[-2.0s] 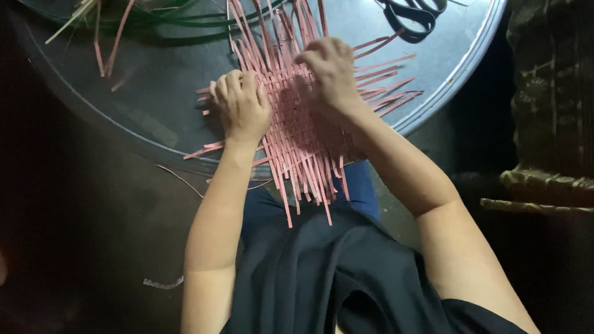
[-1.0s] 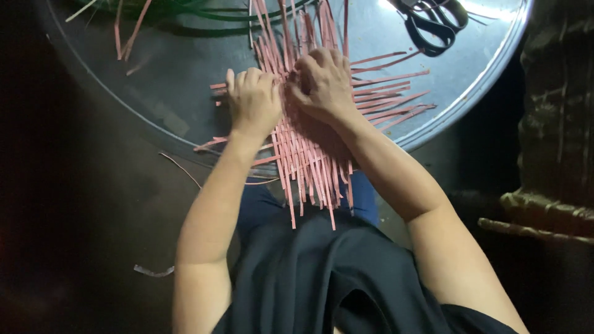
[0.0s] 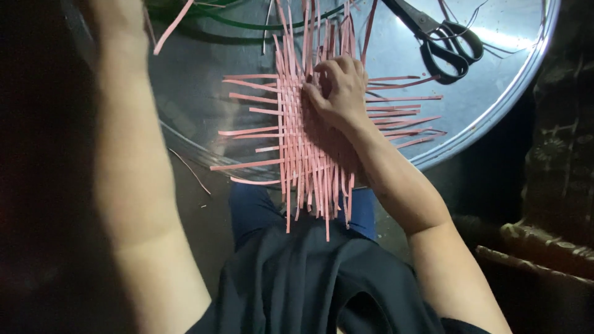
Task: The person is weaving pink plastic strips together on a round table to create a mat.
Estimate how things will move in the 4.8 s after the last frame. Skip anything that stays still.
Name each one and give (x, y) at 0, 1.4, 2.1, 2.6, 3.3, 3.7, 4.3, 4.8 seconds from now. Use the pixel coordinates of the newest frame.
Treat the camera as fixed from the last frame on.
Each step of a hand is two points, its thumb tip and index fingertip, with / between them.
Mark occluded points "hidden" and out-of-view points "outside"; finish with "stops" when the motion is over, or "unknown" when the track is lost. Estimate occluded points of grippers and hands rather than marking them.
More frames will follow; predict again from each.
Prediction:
pink plastic strip: hidden (373, 48) (374, 47) (374, 48) (374, 47) (370, 38) (228, 7) (309, 32)
left hand: outside/(221, 10) (307, 51)/(314, 44) (305, 51)/(316, 44) (303, 52)/(316, 43) (306, 46)/(320, 31) (341, 33)/(346, 24) (230, 13)/outside (300, 39)/(309, 28)
right hand: (306, 85)/(317, 71) (252, 193)/(242, 180) (253, 192)/(245, 175) (256, 199)/(251, 174) (290, 152)/(281, 142) (390, 50)/(389, 45) (310, 100)/(339, 51) (347, 58)/(358, 27)

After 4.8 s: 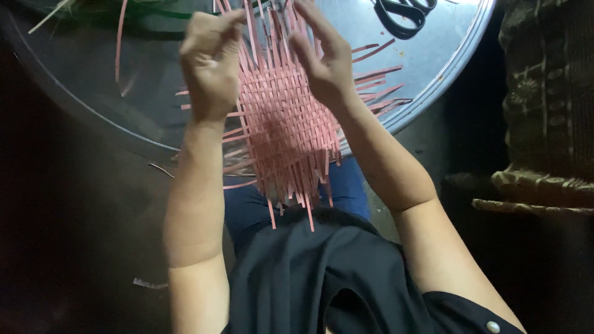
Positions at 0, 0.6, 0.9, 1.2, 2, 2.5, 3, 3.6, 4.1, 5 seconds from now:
pink plastic strip: (246, 18) (351, 29) (363, 31) (337, 24) outside (347, 10) (341, 33) (349, 50) (296, 10) (357, 15)
left hand: (236, 27)/(241, 13) (306, 40)/(311, 29) (334, 53)/(338, 39) (299, 20)/(306, 20) (294, 29)/(296, 32) (308, 37)/(313, 39) (304, 37)/(311, 26) (320, 58)/(320, 50) (314, 36)/(312, 33) (319, 53)/(321, 46)
right hand: (293, 38)/(297, 2) outside outside outside (339, 7)/outside outside outside outside (303, 38)/(300, 17) (346, 20)/(345, 20)

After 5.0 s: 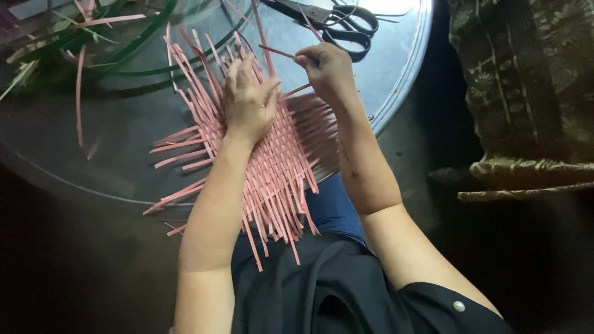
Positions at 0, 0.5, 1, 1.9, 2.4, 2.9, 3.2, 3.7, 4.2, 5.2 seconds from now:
pink plastic strip: (306, 51) (313, 57) (296, 56) (286, 63) (286, 61) (285, 63) (284, 63) (289, 66) (287, 69) (280, 72)
left hand: (278, 89)/(279, 82) (278, 92)/(282, 74) (278, 94)/(275, 72) (268, 83)/(268, 78) (271, 71)/(263, 86) (259, 76)/(260, 88) (260, 82)/(255, 69) (263, 80)/(264, 83) (256, 77)/(257, 75) (257, 76)/(261, 75)
right hand: (297, 57)/(296, 56) (305, 56)/(298, 56) (289, 54)/(277, 56) (285, 62)/(276, 65) (285, 60)/(277, 63) (286, 62)/(275, 64) (285, 62)/(276, 64) (291, 66)/(280, 66) (287, 69)/(281, 71) (276, 69)/(276, 70)

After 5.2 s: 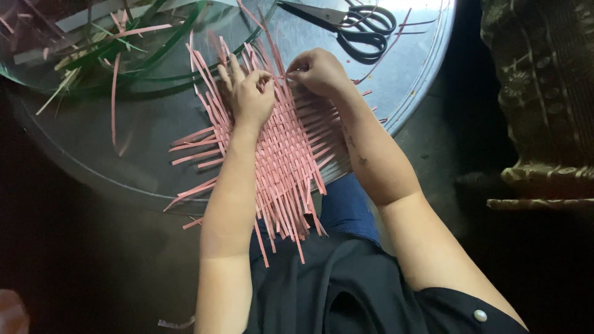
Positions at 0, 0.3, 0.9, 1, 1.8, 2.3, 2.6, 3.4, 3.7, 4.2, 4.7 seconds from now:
pink plastic strip: (291, 78) (292, 80) (288, 83) (289, 82) (289, 82) (286, 84) (285, 84) stops
left hand: (269, 82)/(273, 81) (269, 79)/(269, 86) (262, 83)/(270, 80) (264, 78)/(269, 78) (271, 75)/(270, 75) (260, 67)/(258, 73) (264, 73)/(262, 74) (265, 90)/(274, 85) (267, 85)/(266, 73) (260, 89)/(256, 73) (260, 90)/(262, 69)
right hand: (288, 75)/(288, 76) (288, 77)/(288, 80) (280, 81)/(286, 87) (280, 82)/(287, 86) (285, 81)/(292, 87) (282, 81)/(295, 88) (282, 81)/(292, 87) (280, 85)/(291, 90) (280, 86)/(287, 87) (281, 69)/(278, 67) (279, 87)/(270, 87)

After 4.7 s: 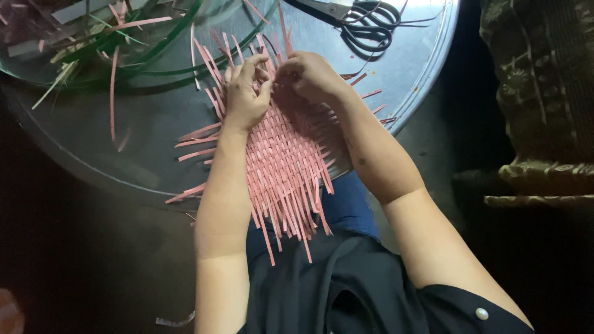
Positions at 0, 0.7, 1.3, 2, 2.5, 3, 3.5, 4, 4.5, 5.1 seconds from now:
pink plastic strip: (290, 80) (282, 81) (282, 82) (284, 81) (281, 79) (274, 81) (278, 85) stops
left hand: (267, 81)/(270, 59) (265, 81)/(274, 88) (280, 66)/(257, 65) (270, 65)/(266, 59) (270, 68)/(261, 82) (263, 77)/(260, 79) (273, 86)/(271, 91) (266, 86)/(266, 95) (265, 82)/(276, 81) (260, 80)/(262, 85)

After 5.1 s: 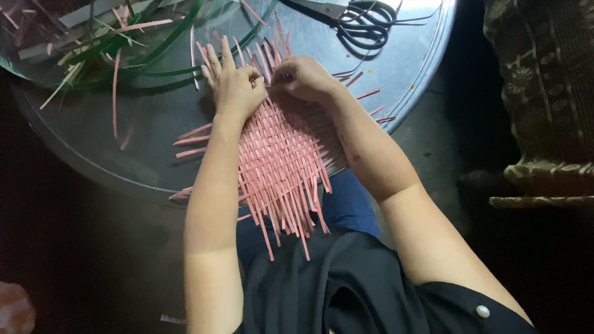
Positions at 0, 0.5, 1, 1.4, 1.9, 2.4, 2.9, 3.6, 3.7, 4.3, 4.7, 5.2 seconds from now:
pink plastic strip: (273, 87) (273, 86) (270, 88) (273, 88) (272, 95) (270, 94) (267, 94) (267, 94) (267, 94) (268, 94) (268, 94) (263, 94)
left hand: (258, 81)/(260, 86) (265, 79)/(263, 85) (255, 89)/(257, 95) (269, 92)/(269, 78) (261, 92)/(257, 72) (260, 89)/(253, 77) (252, 74)/(258, 86) (262, 61)/(258, 70) (250, 63)/(257, 71) (272, 60)/(268, 48) (262, 88)/(265, 88) (254, 90)/(258, 95)
right hand: (278, 86)/(272, 85) (271, 89)/(271, 86) (273, 89)/(273, 86) (276, 89)/(272, 88) (274, 96)/(266, 95) (272, 94)/(268, 90) (278, 90)/(269, 92) (269, 96)/(268, 91) (270, 95)/(269, 90) (275, 90)/(276, 89) (272, 95)/(270, 90) (272, 98)/(270, 91)

